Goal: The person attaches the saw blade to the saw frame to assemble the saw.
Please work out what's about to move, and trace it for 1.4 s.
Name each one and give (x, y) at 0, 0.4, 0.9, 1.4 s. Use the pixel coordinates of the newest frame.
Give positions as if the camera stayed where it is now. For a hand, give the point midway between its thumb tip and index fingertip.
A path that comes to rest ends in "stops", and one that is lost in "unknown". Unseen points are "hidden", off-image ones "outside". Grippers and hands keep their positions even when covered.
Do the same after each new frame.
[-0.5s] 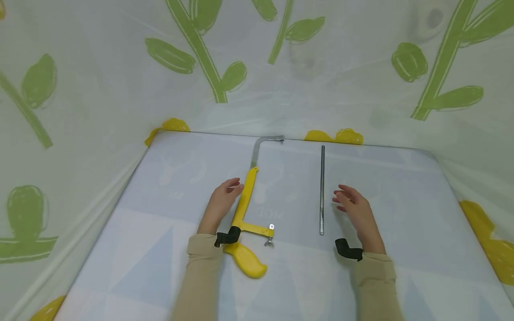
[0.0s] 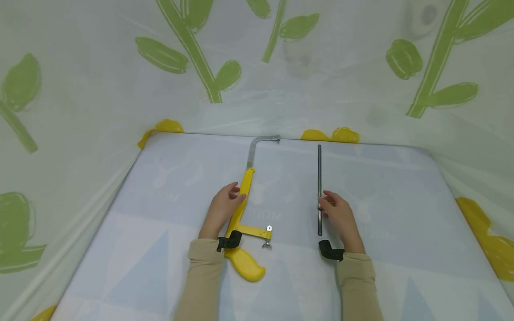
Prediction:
left hand: (240, 189) (240, 198) stops
right hand: (321, 195) (319, 203) (323, 207) (327, 211)

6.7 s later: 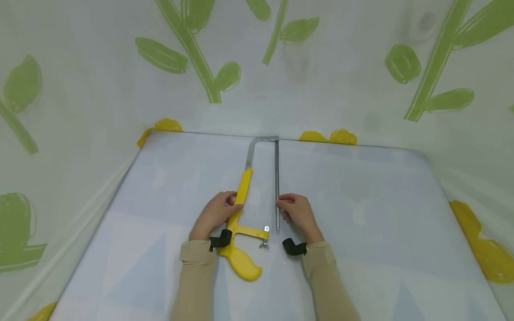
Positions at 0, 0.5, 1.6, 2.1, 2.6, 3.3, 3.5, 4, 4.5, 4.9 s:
left hand: (238, 201) (238, 198) (239, 197) (248, 197) (258, 210) (263, 228) (263, 230) (263, 236) stops
right hand: (276, 202) (271, 200) (270, 200) (273, 199) (278, 205) (274, 224) (273, 230) (271, 242) (268, 253) (264, 258)

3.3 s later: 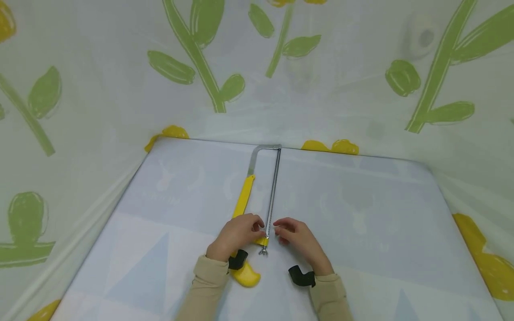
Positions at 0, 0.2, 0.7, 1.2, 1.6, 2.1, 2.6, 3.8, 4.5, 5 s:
left hand: (262, 234) (262, 235) (263, 242) stops
right hand: (273, 230) (272, 236) (270, 248) (267, 259) stops

